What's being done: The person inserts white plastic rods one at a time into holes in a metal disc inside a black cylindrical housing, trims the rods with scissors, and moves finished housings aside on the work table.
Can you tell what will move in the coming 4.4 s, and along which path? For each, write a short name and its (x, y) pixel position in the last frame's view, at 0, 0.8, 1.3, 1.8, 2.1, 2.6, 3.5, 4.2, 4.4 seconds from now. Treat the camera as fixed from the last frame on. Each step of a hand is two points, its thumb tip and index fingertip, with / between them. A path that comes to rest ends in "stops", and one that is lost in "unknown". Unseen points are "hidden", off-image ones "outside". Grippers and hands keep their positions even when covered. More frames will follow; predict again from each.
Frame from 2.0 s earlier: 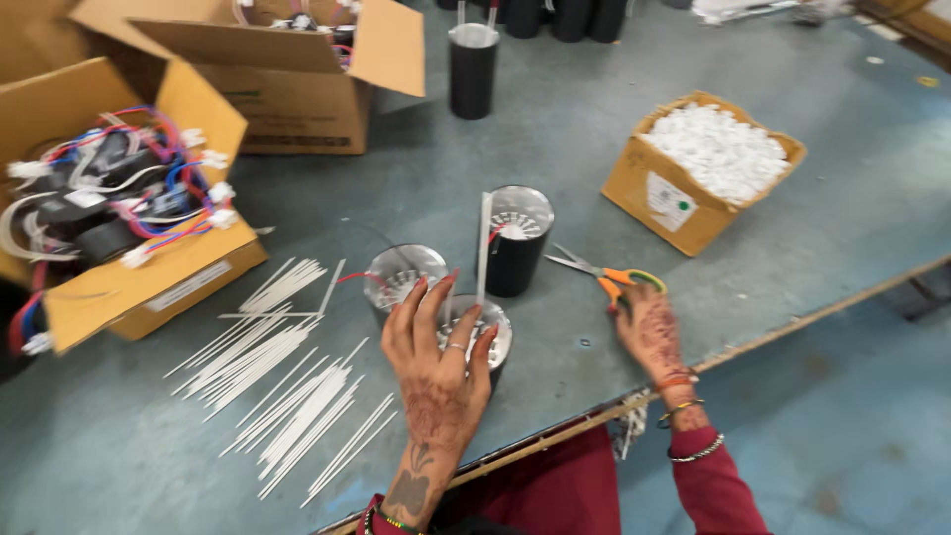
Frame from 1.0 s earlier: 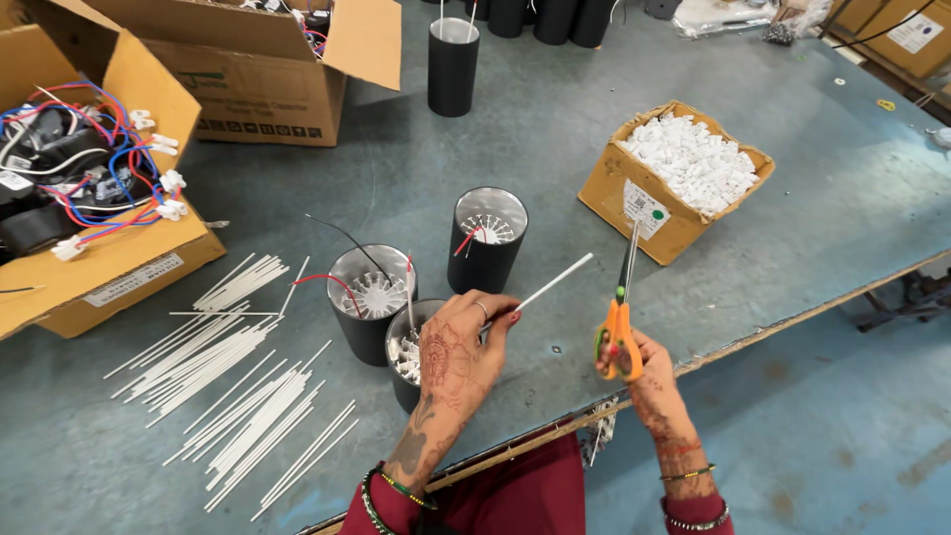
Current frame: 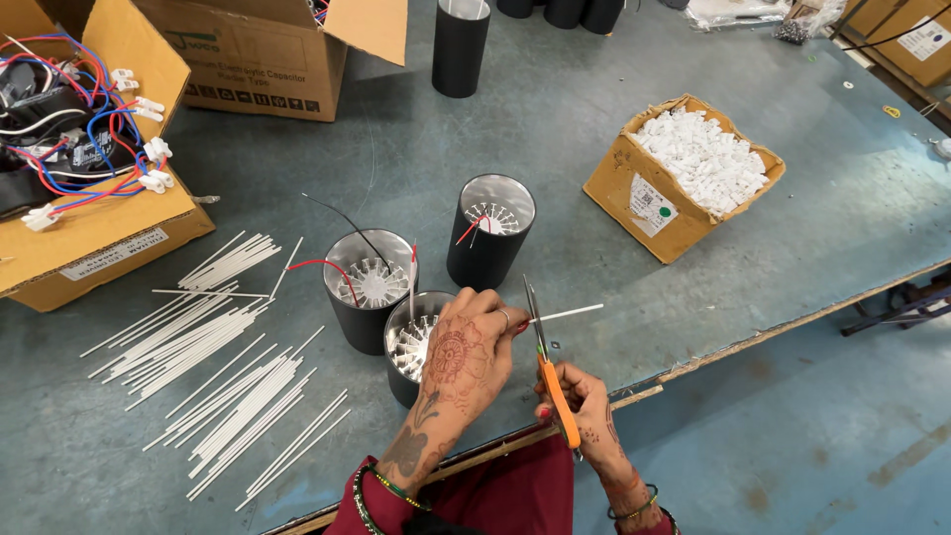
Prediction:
orange-handled scissors: (547, 369) (552, 357) (557, 358) (570, 324) (558, 307) (574, 288) hidden (575, 290) (575, 290)
black cylindrical housing: (415, 349) (415, 349) (415, 349) (415, 349) (415, 349) (454, 346) stops
short white rod piece: (574, 311) (564, 292) (565, 289) (539, 198) stops
white rod stub: (530, 321) (532, 308) (533, 307) (525, 307) (494, 299) (473, 285) (474, 328) (485, 316) (486, 318)
left hand: (509, 329)/(525, 320) (502, 325)/(528, 305) (500, 326)/(531, 302) (508, 315)/(522, 298) (490, 326)/(489, 288) (456, 346)/(447, 325) (464, 350)/(467, 342) (466, 348)/(466, 338) (468, 349)/(468, 333)
right hand: (533, 406)/(543, 392) (541, 396)/(544, 385) (544, 389)/(553, 383) (563, 356)/(578, 349) (581, 338)/(590, 305) (601, 285)/(596, 280) (495, 330)/(479, 317) (530, 300)/(494, 286) (521, 300)/(501, 284)

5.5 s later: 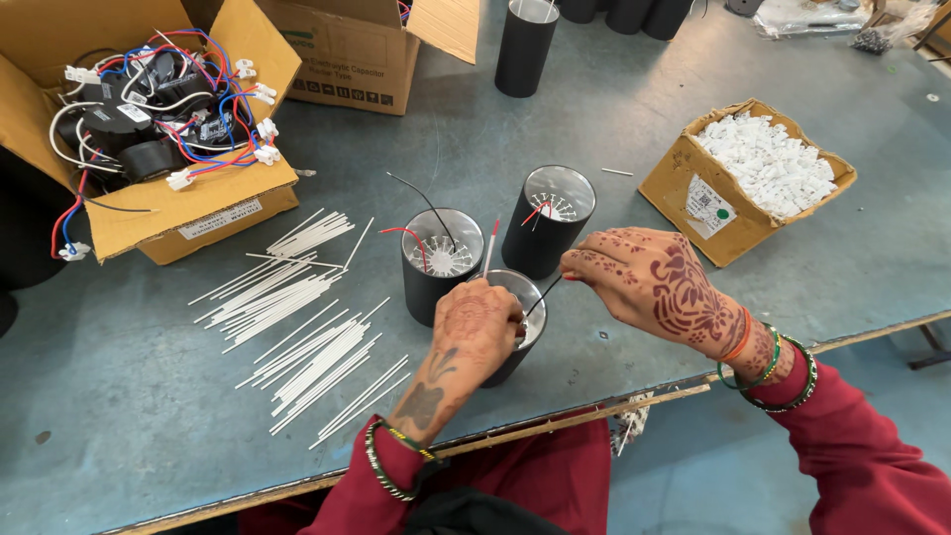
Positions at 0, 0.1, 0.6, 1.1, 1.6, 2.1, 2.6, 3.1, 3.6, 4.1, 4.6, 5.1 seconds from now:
black cylindrical housing: (511, 327) (516, 326) (518, 323) (508, 312) (508, 312) (508, 312) (508, 312) (508, 312) (514, 312) (508, 319) (503, 327) (641, 275)
short white rod piece: (617, 172) (617, 172) (617, 172) (617, 172) (626, 127) (667, 214) (655, 239) (614, 260) (559, 308) (554, 301) (550, 296) (717, 252)
left hand: (518, 327)/(519, 319) (526, 326)/(524, 317) (520, 322)/(517, 322) (543, 314)/(551, 296) (548, 308)/(553, 290) (552, 301)/(554, 284) (548, 298)/(554, 281) (546, 317)/(540, 298) (533, 315)/(537, 297) (551, 278)/(550, 276) (415, 290)/(421, 287) (452, 371)/(451, 375)
right hand: (582, 279)/(566, 263) (585, 279)/(566, 264) (586, 291)/(559, 278) (625, 162)/(616, 146) (610, 166)/(614, 165) (610, 251)/(597, 238) (599, 254)/(588, 246) (580, 274)/(574, 271) (541, 313)/(542, 309) (544, 318)/(548, 303) (506, 380)/(544, 286) (593, 320)/(631, 278)

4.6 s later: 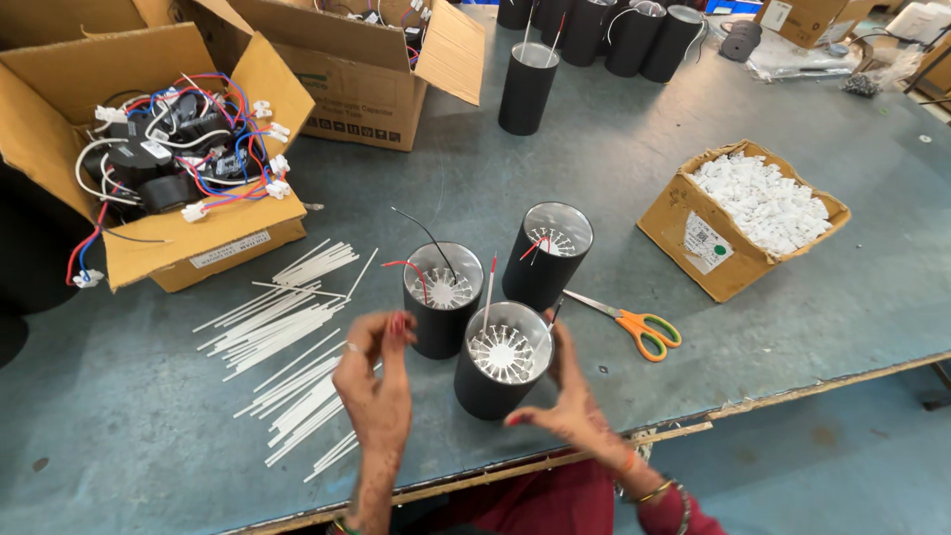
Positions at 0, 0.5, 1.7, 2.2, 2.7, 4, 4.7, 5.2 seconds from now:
black cylindrical housing: (501, 361) (639, 311) (524, 98) stops
black cylindrical housing: (547, 256) (547, 256) (547, 256) (550, 251) (522, 302) (489, 374) stops
short white rod piece: (544, 336) (714, 316) hidden hidden hidden hidden hidden hidden
left hand: (414, 323)/(420, 320) (450, 404)/(450, 408) (460, 412)/(453, 423) (464, 390)/(461, 398) (327, 371)/(323, 364) (407, 336)/(368, 285) (425, 339)/(386, 299) (428, 343)/(392, 300)
right hand: (504, 416)/(543, 320) (592, 355)/(630, 313) (514, 159)/(532, 116) (581, 267)/(569, 244) (511, 342)/(538, 293) (512, 334)/(499, 320) (502, 358)/(496, 341) (501, 357)/(495, 341)

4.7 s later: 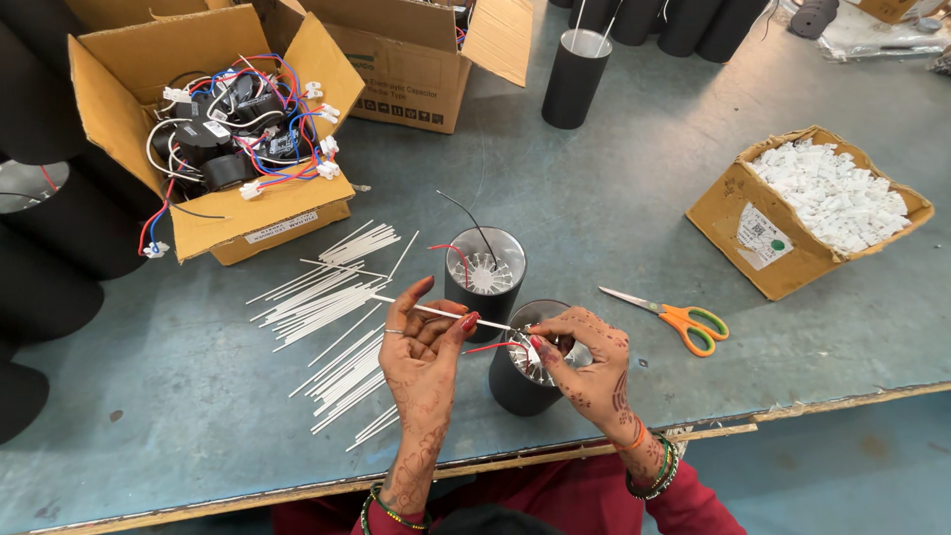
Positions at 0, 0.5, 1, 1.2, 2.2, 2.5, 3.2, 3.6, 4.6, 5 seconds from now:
white plastic rod: (441, 312) (444, 315) (469, 311) (542, 304) (574, 307) (568, 310) (553, 316) stops
left hand: (466, 322)/(428, 281) (469, 326)/(435, 283) (528, 313)/(514, 284) (545, 317)/(490, 252) (542, 336)/(547, 314) (499, 341)/(487, 304) (364, 356)/(361, 340) (349, 335)/(342, 328) (426, 352)/(394, 324) (441, 351)/(409, 327)
right hand: (542, 345)/(537, 328) (541, 344)/(535, 329) (552, 323)/(555, 308) (575, 304)/(575, 289) (567, 331)/(558, 320) (563, 344)/(559, 334) (570, 340)/(569, 296) (527, 362)/(520, 335) (505, 386)/(503, 372) (501, 390)/(501, 380)

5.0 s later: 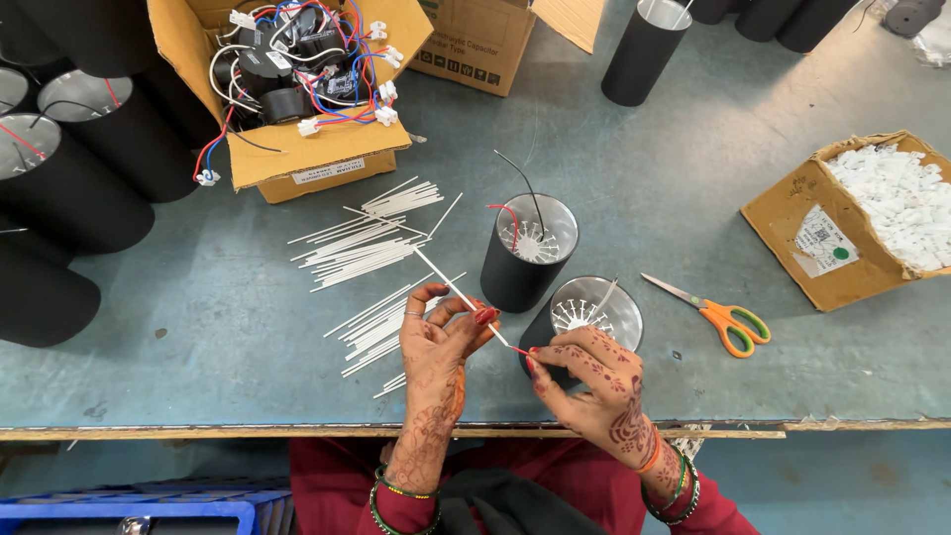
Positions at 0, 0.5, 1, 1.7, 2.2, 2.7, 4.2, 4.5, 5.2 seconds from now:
black cylindrical housing: (582, 327) (582, 327) (582, 327) (582, 327) (582, 327) (568, 334) (644, 164) (653, 115) (604, 57)
white plastic rod: (602, 302) (602, 302) (602, 302) (602, 302) (602, 302) (602, 302) (686, 116) (684, 74) hidden
white plastic rod: (461, 296) (455, 304) (523, 331) (636, 282) hidden hidden (649, 123) (652, 84) hidden
left hand: (477, 316)/(447, 288) (482, 317)/(444, 296) (550, 338)/(529, 320) (584, 335)/(589, 325) (519, 315)/(523, 294) (427, 337)/(427, 322) unknown
right hand: (536, 362)/(539, 352) (540, 355)/(543, 345) (570, 344)/(571, 324) (608, 317)/(599, 307) (580, 350)/(570, 344) (576, 344)/(569, 339) (601, 185)/(674, 169) (606, 137)/(683, 120) (611, 124)/(609, 90)

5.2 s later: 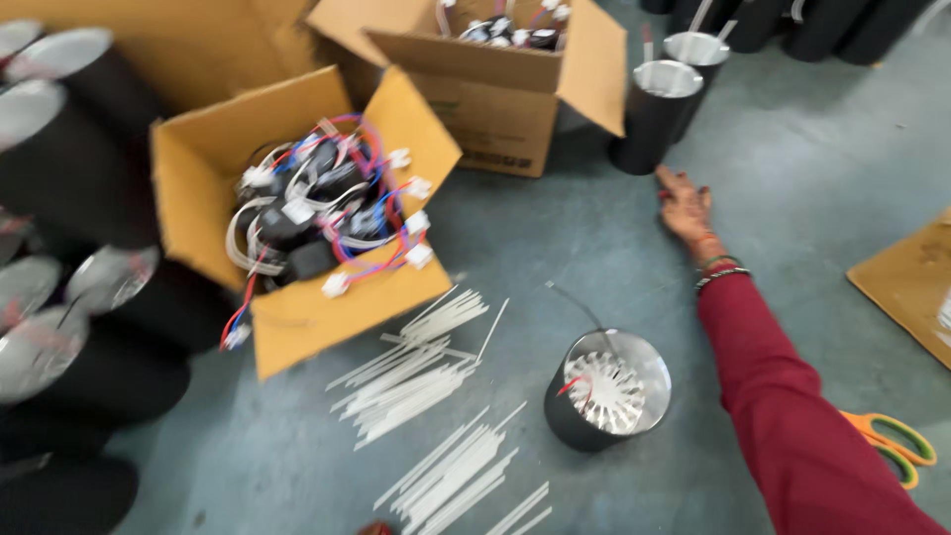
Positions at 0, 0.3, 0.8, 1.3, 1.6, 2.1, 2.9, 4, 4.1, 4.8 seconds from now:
black cylindrical housing: (606, 391) (606, 391) (604, 370) (638, 442) (638, 491) stops
white plastic rod: hidden hidden hidden hidden (357, 448) (317, 530) outside (490, 534) (490, 534) outside
left hand: (376, 506)/(370, 500) (389, 519)/(383, 512) (396, 502)/(390, 489) (395, 466)/(391, 458) (361, 494)/(346, 471) outside outside/(546, 532) outside/(541, 523) stops
right hand: (660, 185)/(651, 149) (643, 233)/(635, 208) (613, 414)/(601, 347) (632, 503)/(634, 431) (726, 495)/(740, 446) (630, 504)/(616, 492) outside outside outside outside

